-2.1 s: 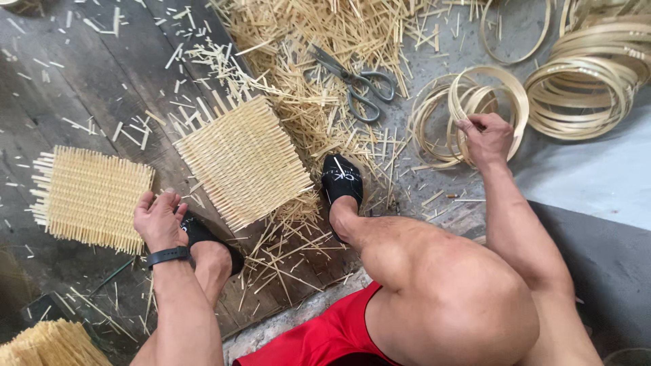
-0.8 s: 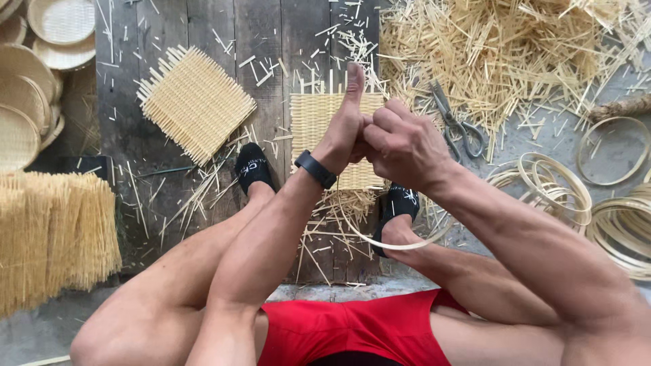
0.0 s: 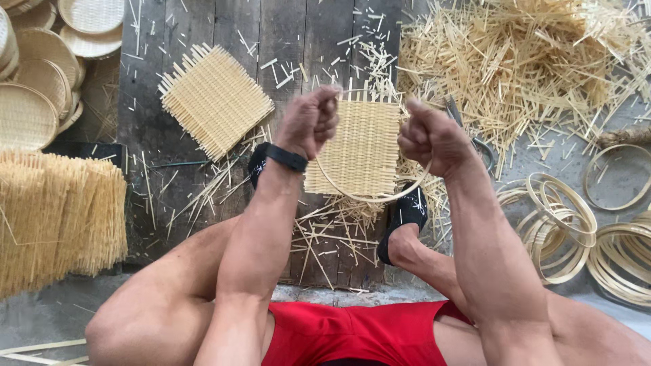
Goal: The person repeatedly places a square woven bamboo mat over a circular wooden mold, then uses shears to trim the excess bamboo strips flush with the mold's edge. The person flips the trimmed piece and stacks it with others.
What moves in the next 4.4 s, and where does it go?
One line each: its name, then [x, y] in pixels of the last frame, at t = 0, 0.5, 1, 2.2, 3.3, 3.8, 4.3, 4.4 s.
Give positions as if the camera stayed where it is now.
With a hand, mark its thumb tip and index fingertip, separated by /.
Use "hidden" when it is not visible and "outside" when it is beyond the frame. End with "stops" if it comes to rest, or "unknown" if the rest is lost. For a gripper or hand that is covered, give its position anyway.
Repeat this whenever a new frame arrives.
thin bamboo hoop: [371, 147] [358, 133] [352, 155] [354, 159] [357, 160] [357, 168] hidden hidden
square woven bamboo mat: [353, 146] [353, 146] [353, 146] [353, 146] [357, 146] [358, 159] [366, 134] [357, 150]
left hand: [334, 89]/[323, 104] [311, 110]/[312, 110] [318, 150]/[314, 143] [320, 152]/[316, 149] [358, 124]/[359, 121] [353, 125]/[348, 132] [351, 159]/[371, 147] [346, 182]/[360, 175]
right hand: [415, 96]/[431, 131] [399, 141]/[403, 130] [387, 156]/[393, 150] [390, 158]/[395, 154] [360, 149]/[359, 132] [377, 127]/[370, 132] [514, 166]/[513, 162] [470, 176]/[477, 165]

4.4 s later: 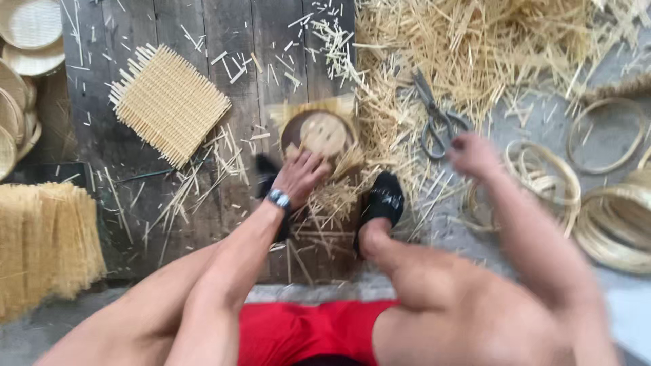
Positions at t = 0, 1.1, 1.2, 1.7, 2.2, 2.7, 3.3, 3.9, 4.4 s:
round dark wooden mold: [319, 138] [315, 145] [318, 137] [326, 143] [331, 148] stops
metal shears: [436, 117] [464, 107] [463, 112] [386, 148] [377, 133] [393, 131] [392, 139] [378, 140] [376, 136]
heap of bamboo offcuts: [478, 43] [479, 40] [488, 41] [431, 36] stops
left hand: [315, 173]/[327, 165] [336, 163]/[330, 122] [339, 161]/[335, 119] [347, 165]/[327, 125] [348, 168]/[336, 126] [339, 174]/[339, 131] [353, 167]/[320, 134] [347, 164]/[322, 131] [338, 174]/[334, 135]
right hand: [447, 151]/[454, 139] [451, 121]/[462, 121] [452, 129]/[465, 133] [386, 167]/[406, 152] [393, 145]/[409, 136] [401, 153]/[419, 140] [401, 157]/[420, 145] [386, 157]/[405, 147] [398, 144]/[409, 146]

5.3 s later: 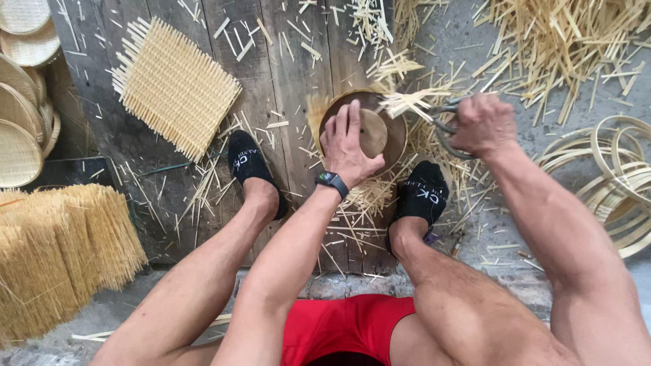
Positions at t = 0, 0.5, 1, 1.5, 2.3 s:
metal shears: [435, 112] [436, 113] [431, 115] [419, 108] [432, 114]
left hand: [380, 156]/[353, 100] [391, 153]/[353, 99] [391, 157]/[379, 105] [379, 172]/[396, 121] [368, 182]/[396, 143]
right hand: [454, 118]/[473, 120] [445, 130]/[472, 118] [440, 126]/[472, 117] [436, 123]/[463, 105] [442, 132]/[469, 105]

